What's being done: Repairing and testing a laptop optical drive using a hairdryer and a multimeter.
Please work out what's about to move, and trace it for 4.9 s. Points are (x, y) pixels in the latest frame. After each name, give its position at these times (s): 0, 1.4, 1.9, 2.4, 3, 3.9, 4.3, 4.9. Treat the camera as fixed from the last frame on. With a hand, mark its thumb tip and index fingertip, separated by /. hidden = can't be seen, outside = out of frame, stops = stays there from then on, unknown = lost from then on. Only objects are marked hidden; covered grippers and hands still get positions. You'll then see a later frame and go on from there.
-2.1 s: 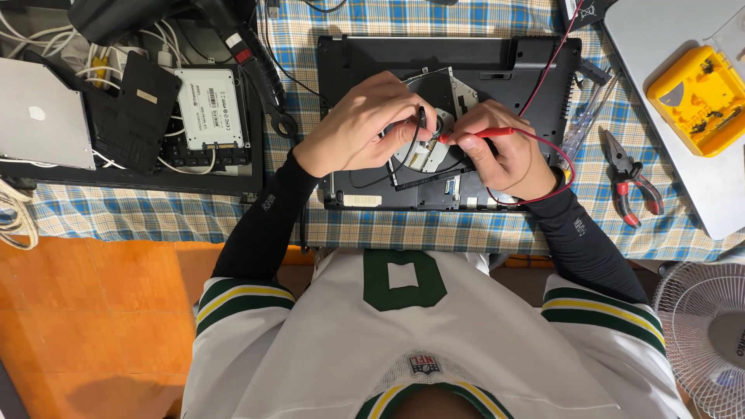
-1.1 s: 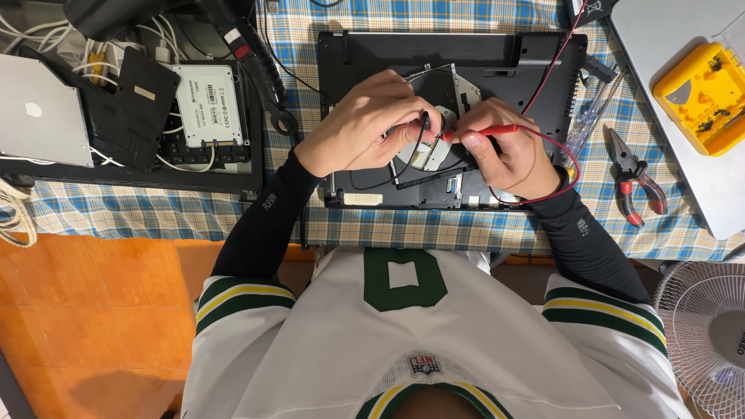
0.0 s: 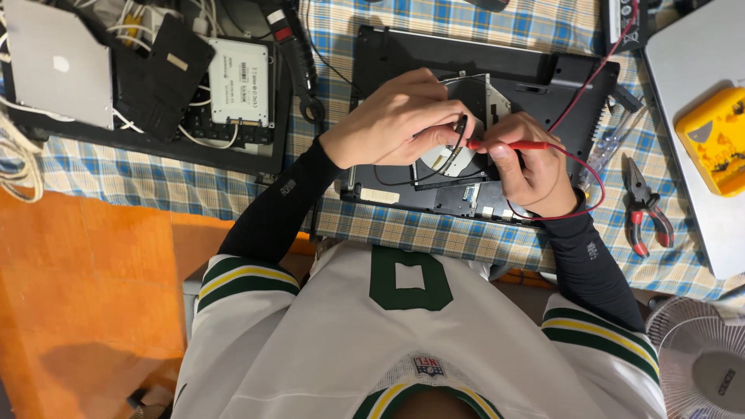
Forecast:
black multimeter probe: (462, 125) (459, 121) (461, 121) (460, 123) (473, 121) (475, 118) stops
left hand: (460, 141)/(464, 127) (460, 140)/(461, 133) (460, 140)/(463, 131) (455, 139)/(461, 133) (469, 140)/(474, 130) (470, 138)/(478, 125) stops

